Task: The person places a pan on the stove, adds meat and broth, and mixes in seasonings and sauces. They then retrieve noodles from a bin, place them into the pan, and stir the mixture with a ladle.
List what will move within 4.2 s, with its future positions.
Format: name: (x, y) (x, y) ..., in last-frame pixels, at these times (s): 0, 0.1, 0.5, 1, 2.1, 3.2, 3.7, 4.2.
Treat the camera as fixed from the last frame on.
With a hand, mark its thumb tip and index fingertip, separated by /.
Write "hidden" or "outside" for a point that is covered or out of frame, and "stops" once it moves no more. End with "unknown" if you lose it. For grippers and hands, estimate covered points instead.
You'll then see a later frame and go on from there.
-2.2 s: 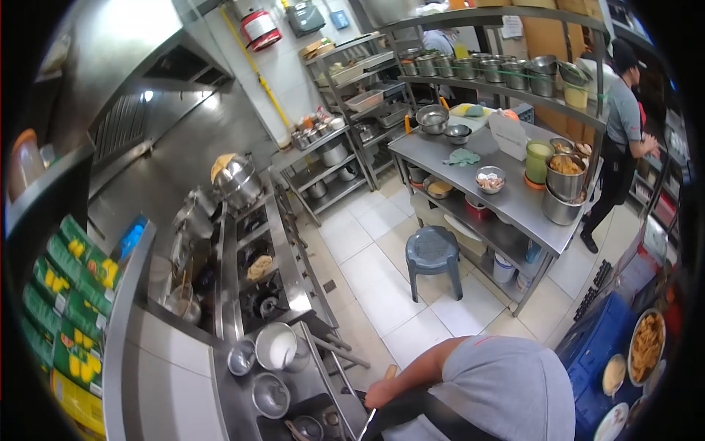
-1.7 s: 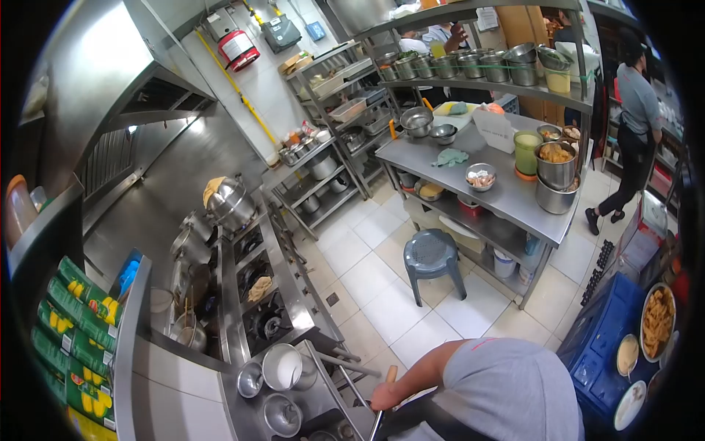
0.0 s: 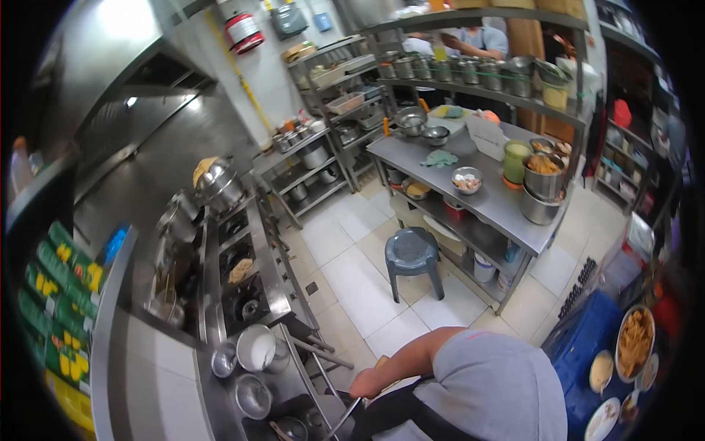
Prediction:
steel ladle with wooden handle: hidden (337, 424) (340, 425) (345, 434) (343, 426) (422, 307) (409, 301) (380, 255)

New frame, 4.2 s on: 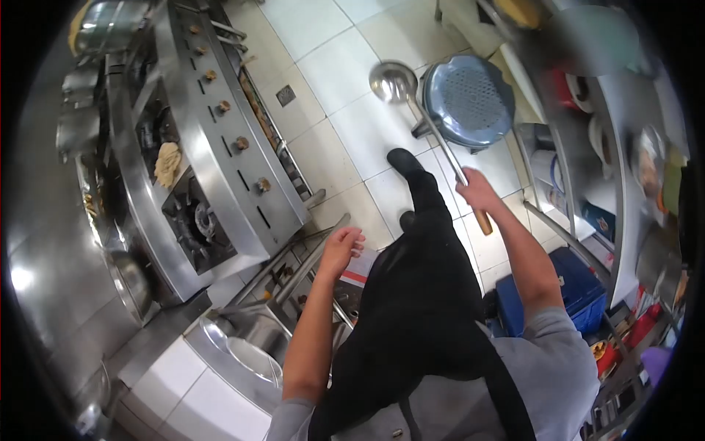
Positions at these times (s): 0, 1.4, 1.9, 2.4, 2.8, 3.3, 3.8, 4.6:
steel ladle with wooden handle: (432, 132) (458, 71) (463, 83) (480, 82) (470, 63) (441, 50) (437, 53) (432, 56)
steel frying pan with black handle: hidden (266, 184) (266, 184) (266, 184) (266, 184) (260, 170) (264, 167) (281, 138)
left hand: (355, 233)/(361, 235) (309, 159)/(305, 163) (314, 191)/(309, 200) (261, 132)/(244, 136) (270, 132)/(260, 139) (294, 168)/(292, 175) (282, 162)/(286, 165) (315, 173)/(312, 177)
right hand: (459, 184)/(461, 180) (458, 101)/(460, 101) (461, 104)/(463, 104) (477, 113)/(481, 108) (469, 110)/(474, 108) (450, 97)/(451, 97) (448, 96)/(448, 96) (446, 96)/(445, 95)

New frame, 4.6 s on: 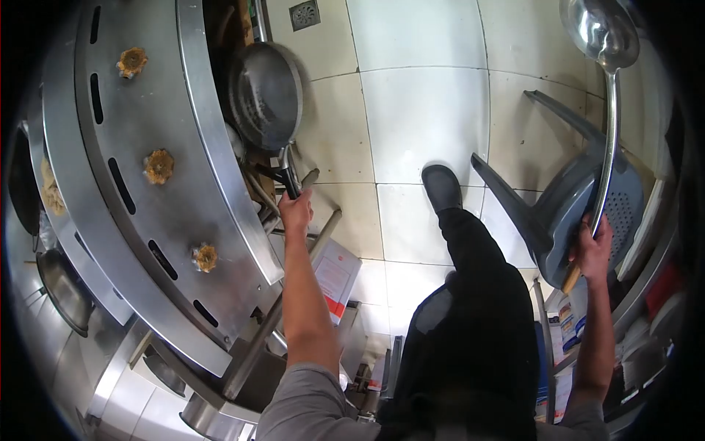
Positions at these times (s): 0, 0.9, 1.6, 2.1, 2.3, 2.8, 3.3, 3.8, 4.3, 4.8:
steel ladle with wooden handle: (610, 143) (583, 265) hidden hidden hidden hidden hidden hidden hidden hidden
steel frying pan with black handle: (268, 101) hidden (81, 315) (43, 321) hidden hidden hidden hidden hidden hidden
left hand: (309, 188)/(301, 194) outside (145, 404)/(152, 399) unknown
right hand: (584, 223)/(584, 220) (538, 344)/(548, 331) unknown

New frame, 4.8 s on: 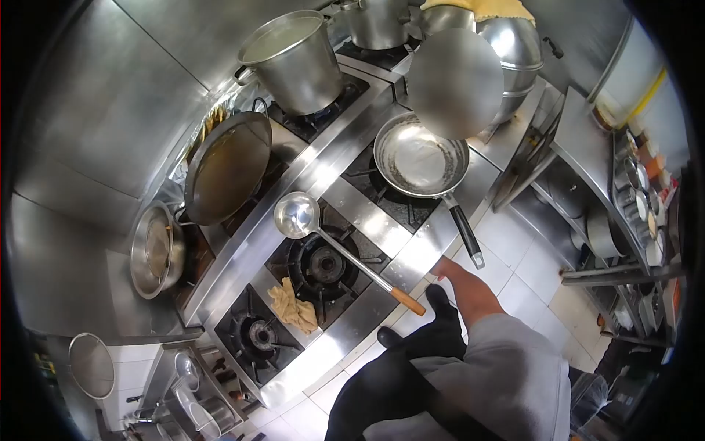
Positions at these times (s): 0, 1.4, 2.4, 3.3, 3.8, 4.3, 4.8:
steel frying pan with black handle: (422, 157) (422, 155) (395, 162) stops
crumpled tan rag: (293, 306) (293, 306) (293, 306) (288, 307) (402, 157) (360, 183) (317, 345)
left hand: (264, 437)/(253, 422) (395, 229)/(393, 229) unknown
right hand: (423, 268)/(422, 260) (459, 246)/(467, 235) (391, 307)/(396, 290) (294, 295)/(298, 296) (393, 136)/(395, 131) (363, 192)/(359, 185) (432, 236)/(429, 216)

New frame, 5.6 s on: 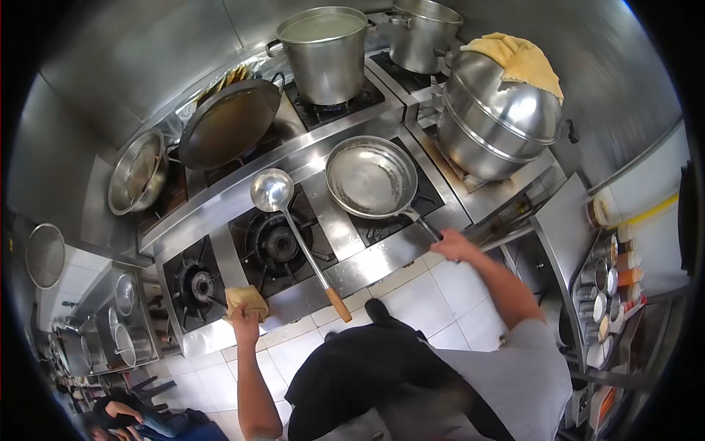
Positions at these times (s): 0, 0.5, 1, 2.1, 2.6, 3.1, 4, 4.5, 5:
steel ladle with wooden handle: (301, 240) (301, 240) (299, 247) (262, 272) (261, 134) (260, 140) (339, 153) (442, 212) (448, 192)
steel frying pan with black handle: (372, 179) (389, 180) stops
left hand: (255, 314)/(245, 303) (254, 314)/(245, 304) (248, 348)/(240, 340) (284, 388)/(284, 389) (280, 382)/(281, 381) (277, 391)/(280, 391) (271, 383)/(276, 383) (313, 376)/(311, 374) (332, 373)/(328, 372)
right hand: (434, 248)/(440, 248) (413, 261)/(424, 257) (311, 296)/(315, 293) (324, 324)/(319, 313) (266, 175)/(271, 171) (269, 176)/(274, 174) (363, 212)/(359, 203) (463, 257)/(465, 249) (480, 268)/(485, 255)

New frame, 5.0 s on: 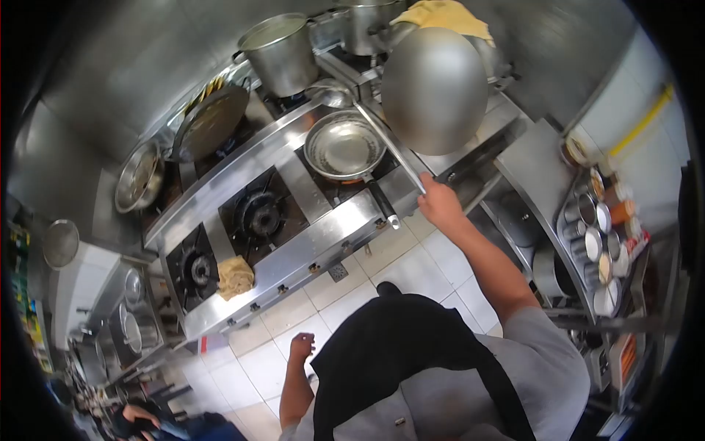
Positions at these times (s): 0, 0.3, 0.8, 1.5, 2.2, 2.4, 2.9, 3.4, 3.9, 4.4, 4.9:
steel ladle with wooden handle: (384, 138) (397, 176) (535, 266) (553, 284) (553, 281) (550, 278) (525, 265) (501, 251) (500, 252) (447, 287) (382, 336)
pinch of brown seasoning pieces: hidden hidden hidden hidden (587, 213) (586, 212) (505, 123) (364, 149) (364, 149) hidden hidden
left hand: (314, 334)/(313, 335) (329, 357)/(328, 357) (469, 279)/(464, 276) (585, 222)/(581, 219) (593, 212)/(592, 210) (594, 209)/(592, 209) (508, 122)/(505, 121) (355, 88)/(351, 88) (339, 154)/(328, 145) outside outside
right hand: (423, 197)/(426, 183) (412, 219)/(414, 215) (543, 310)/(538, 302) (555, 317)/(552, 314) (557, 310)/(554, 308) (555, 310)/(551, 307) (546, 301)/(545, 295) (527, 287)/(526, 282) (525, 277)/(524, 272) (453, 293)/(453, 289) (419, 336)/(425, 332)

